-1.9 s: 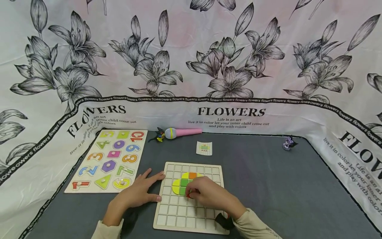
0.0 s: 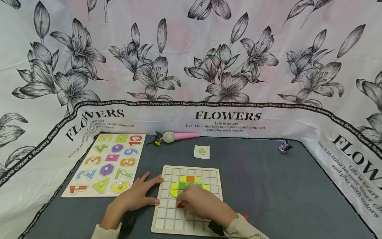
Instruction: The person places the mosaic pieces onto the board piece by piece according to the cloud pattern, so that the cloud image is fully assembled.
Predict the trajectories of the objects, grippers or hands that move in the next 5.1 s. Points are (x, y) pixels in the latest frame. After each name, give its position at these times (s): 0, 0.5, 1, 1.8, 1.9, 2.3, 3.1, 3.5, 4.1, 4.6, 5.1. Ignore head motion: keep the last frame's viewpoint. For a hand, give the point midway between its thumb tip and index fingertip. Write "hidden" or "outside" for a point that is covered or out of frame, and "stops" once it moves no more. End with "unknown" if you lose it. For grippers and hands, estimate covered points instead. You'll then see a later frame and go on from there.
red triangle mosaic piece: hidden (228, 217) (228, 216) (227, 211) (227, 209) (229, 205) (208, 197) (191, 202) stops
right hand: (184, 203) (214, 197) (227, 214) (226, 212) (226, 211) (228, 205) (210, 195) (193, 199) (190, 202) (190, 204) (209, 196)

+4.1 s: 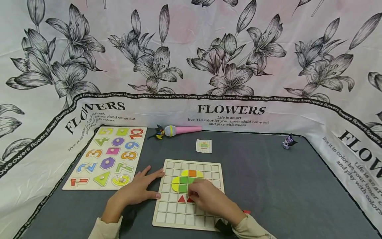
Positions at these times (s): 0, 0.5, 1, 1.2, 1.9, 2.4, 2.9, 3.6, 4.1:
red triangle mosaic piece: (247, 212) (247, 212) (246, 212) (246, 212) (246, 212) (242, 207) (237, 202) (205, 197) (199, 199)
right hand: (192, 198) (191, 199) (211, 192) (222, 192) (245, 212) (247, 212) (238, 200) (209, 194) (200, 196)

